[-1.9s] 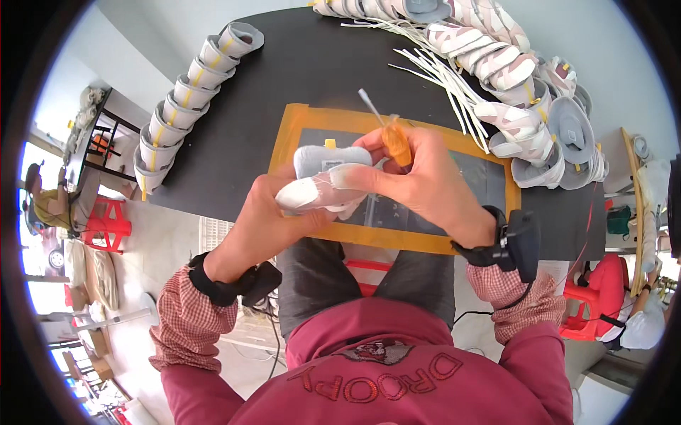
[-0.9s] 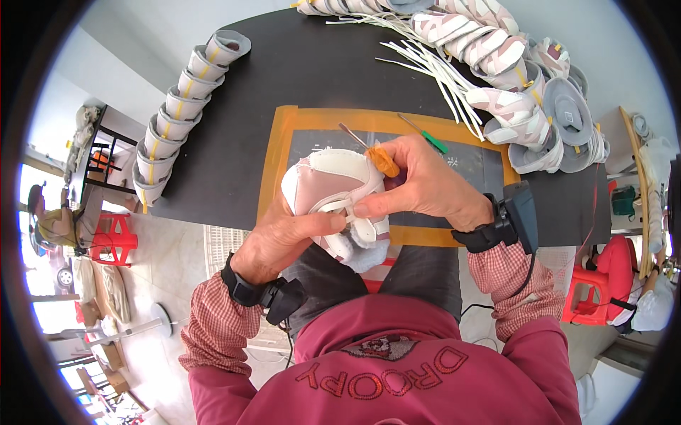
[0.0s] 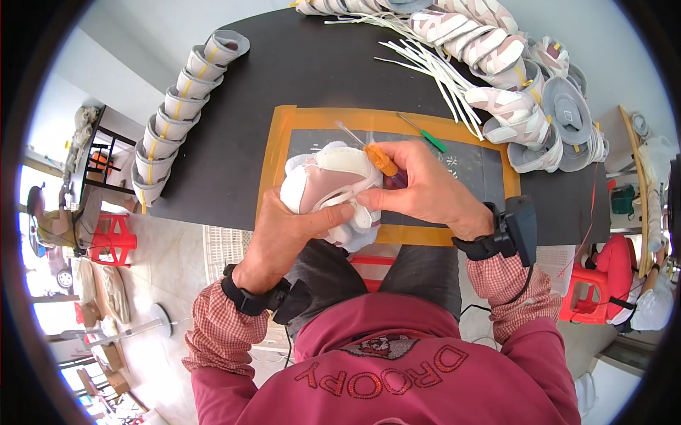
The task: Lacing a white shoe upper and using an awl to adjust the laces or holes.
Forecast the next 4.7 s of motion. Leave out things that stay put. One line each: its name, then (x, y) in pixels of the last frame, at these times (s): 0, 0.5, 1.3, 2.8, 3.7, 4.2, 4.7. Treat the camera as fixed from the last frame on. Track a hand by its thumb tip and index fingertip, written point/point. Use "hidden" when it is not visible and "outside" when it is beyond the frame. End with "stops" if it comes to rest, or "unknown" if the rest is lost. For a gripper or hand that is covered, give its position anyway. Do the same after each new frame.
white and pink shoe upper: (332, 191) (334, 196) (348, 175) (351, 185) (341, 180) (340, 178) (335, 177)
orange-handled awl: (380, 159) (380, 165) (417, 143) (374, 227) (361, 234) (357, 234) (351, 234)
left hand: (357, 207)/(348, 174) (351, 208)/(352, 170) (330, 203)/(338, 181) (334, 220)/(333, 205) (325, 213)/(321, 206) (315, 208)/(317, 201) (309, 210)/(307, 201)
right hand: (366, 196)/(356, 170) (362, 203)/(354, 179) (389, 169)/(383, 149) (385, 216)/(374, 202) (369, 220)/(358, 204) (365, 221)/(356, 208) (359, 220)/(354, 206)

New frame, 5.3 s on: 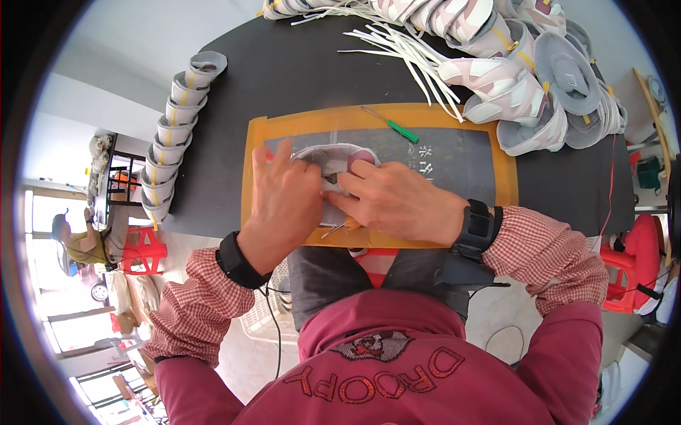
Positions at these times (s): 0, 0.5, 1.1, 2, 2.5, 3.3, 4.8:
white and pink shoe upper: (334, 167) (332, 158) (336, 151) (377, 160) (375, 162) (371, 179) (368, 179)
orange-handled awl: (350, 223) (334, 213) (339, 198) (381, 205) (379, 207) (372, 231) (379, 232)
left hand: (312, 191)/(311, 183) (317, 185)/(308, 180) (314, 172)/(320, 165) (359, 185)/(347, 178) (348, 181)/(342, 181) (338, 198)/(339, 198) (330, 223)/(345, 200)
right hand: (357, 207)/(349, 193) (350, 196)/(352, 193) (345, 189)/(344, 182) (379, 196)/(377, 190) (376, 192)/(375, 186) (365, 208)/(371, 205) (390, 210)/(372, 194)

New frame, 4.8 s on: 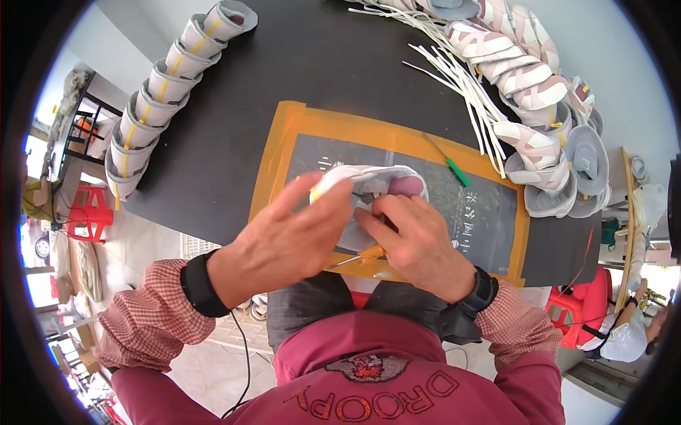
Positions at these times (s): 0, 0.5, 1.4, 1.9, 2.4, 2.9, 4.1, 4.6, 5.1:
white and pink shoe upper: (368, 197) (369, 197) (330, 203) (331, 208) (323, 201) (338, 205) (349, 209) (349, 202) (346, 218)
orange-handled awl: (370, 253) (404, 264) (404, 251) (422, 234) (423, 203) (435, 204) (433, 221) (436, 197) (431, 203)
left hand: (318, 234)/(340, 214) (328, 229)/(352, 209) (335, 231)/(340, 216) (336, 233)/(337, 219) (294, 217)/(317, 191) (311, 217)/(323, 195) (321, 220)/(331, 203) (322, 196)/(314, 162) (334, 236)/(349, 197)
right hand: (383, 232)/(371, 213) (397, 244)/(389, 224) (354, 233)/(363, 215) (368, 235)/(378, 231) (359, 214)/(353, 186) (372, 220)/(366, 198) (350, 222)/(345, 194) (378, 213)/(366, 178) (387, 217)/(367, 191)

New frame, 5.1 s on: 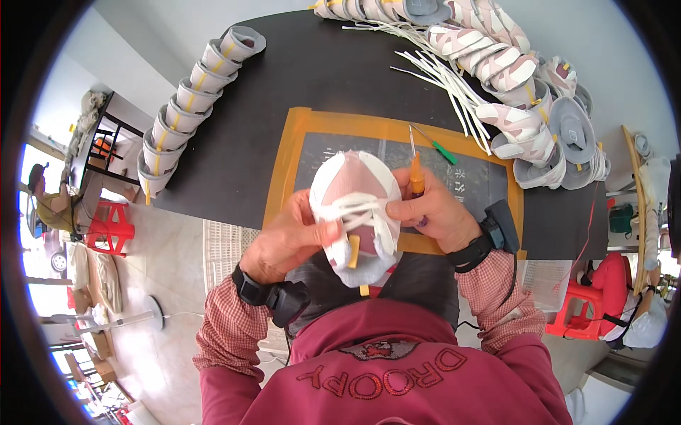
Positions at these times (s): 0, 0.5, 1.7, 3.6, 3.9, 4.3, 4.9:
white and pink shoe upper: (355, 212) (359, 209) (251, 48) (243, 101) (157, 167) (238, 234) (313, 226)
orange-handled awl: (416, 174) (415, 179) (382, 163) hidden (470, 106) stops
stack of nested shoe uppers: (190, 101) (190, 101) (190, 101) (198, 156) (147, 252) (233, 288) (294, 270)
left hand: (344, 226)/(358, 194) (324, 187)/(350, 181) (268, 60)/(268, 63) (218, 198)/(181, 178) (192, 293)/(149, 285) (265, 319)/(233, 317) (315, 291)/(289, 286)
right hand: (393, 209)/(374, 188) (393, 191)/(382, 187) (361, 211)/(367, 212) (232, 102)/(250, 105) (149, 199)/(172, 184) (234, 258)/(250, 251) (302, 243)/(317, 236)

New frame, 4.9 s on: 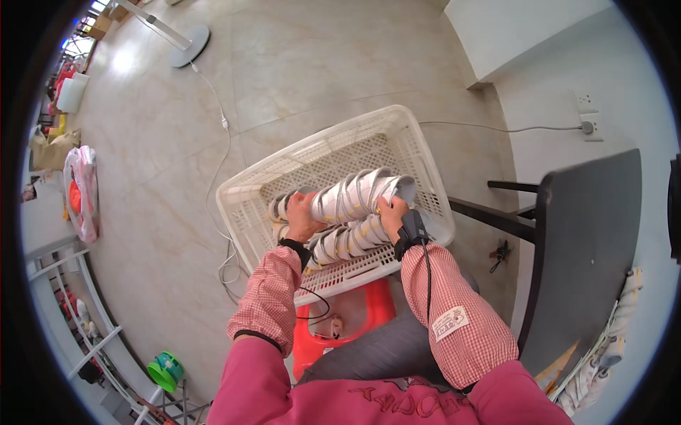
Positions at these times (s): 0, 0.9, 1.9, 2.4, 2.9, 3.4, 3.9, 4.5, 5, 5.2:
white and pink shoe upper: (397, 190) (390, 200) (374, 196) (383, 184) hidden hidden hidden hidden hidden hidden
orange-handled awl: (556, 410) (556, 410) (556, 410) (556, 410) (556, 410) (556, 410) (556, 410) (555, 362) (566, 375) (558, 383)
stack of nested shoe uppers: (346, 199) (334, 212) (321, 211) (327, 200) (298, 237) hidden hidden hidden hidden hidden
white and pink shoe upper: (613, 356) (613, 356) (613, 356) (613, 356) (613, 356) (613, 356) (613, 356) (613, 356) (628, 323) (637, 346)
left hand: (328, 222)/(320, 192) (324, 243)/(312, 214) (367, 205)/(364, 201) (379, 200)/(377, 198) (415, 216)/(419, 194) unknown
right hand: (380, 195)/(392, 206) (368, 225)/(380, 211) (390, 299)/(387, 293) (385, 273)/(381, 266) (388, 277)/(383, 271) (446, 376)/(450, 373) (531, 380)/(535, 376) (533, 332)/(533, 335) (543, 344)/(547, 348) (541, 345)/(549, 347)

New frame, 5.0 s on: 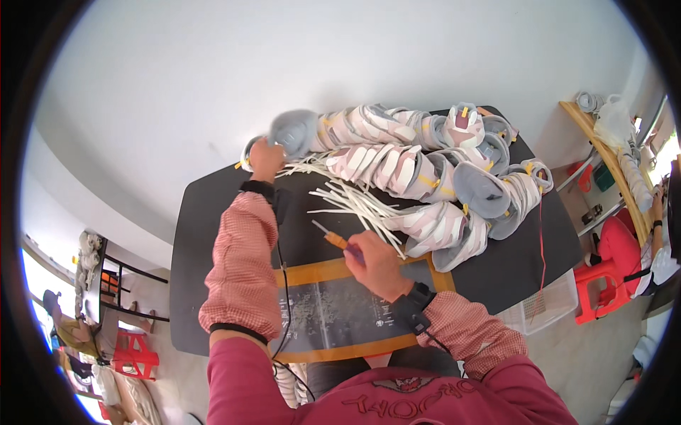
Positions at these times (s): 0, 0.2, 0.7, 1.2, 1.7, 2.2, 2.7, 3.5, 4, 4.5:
orange-handled awl: (337, 241) (351, 248) (353, 274) (362, 249) (356, 208) (340, 289) (344, 321) (359, 299) (364, 305) (339, 338)
white and pink shoe upper: (292, 133) (246, 159) (305, 302) (299, 302) (310, 297) (308, 330) (314, 365) (303, 351) (309, 352) (315, 352)
white shoelace: hidden hidden hidden hidden hidden (319, 275) (334, 302) (366, 296) (372, 297) (339, 335)
left hand: (278, 147)/(274, 142) (243, 170)/(240, 167) (331, 317)/(317, 302) (323, 300)/(308, 279) (321, 282)/(305, 267) (318, 293)/(303, 275) (330, 326)/(335, 311) (315, 325)/(323, 315) (324, 332)/(329, 319) (328, 337)/(333, 326)
right hand: (351, 250)/(356, 242) (355, 250)/(355, 239) (378, 258)/(368, 260) (380, 230)/(381, 242) (367, 204)/(373, 199) (337, 289)/(343, 288) (347, 312)/(355, 304) (373, 294)/(375, 281) (380, 294)/(378, 284) (346, 332)/(349, 328)

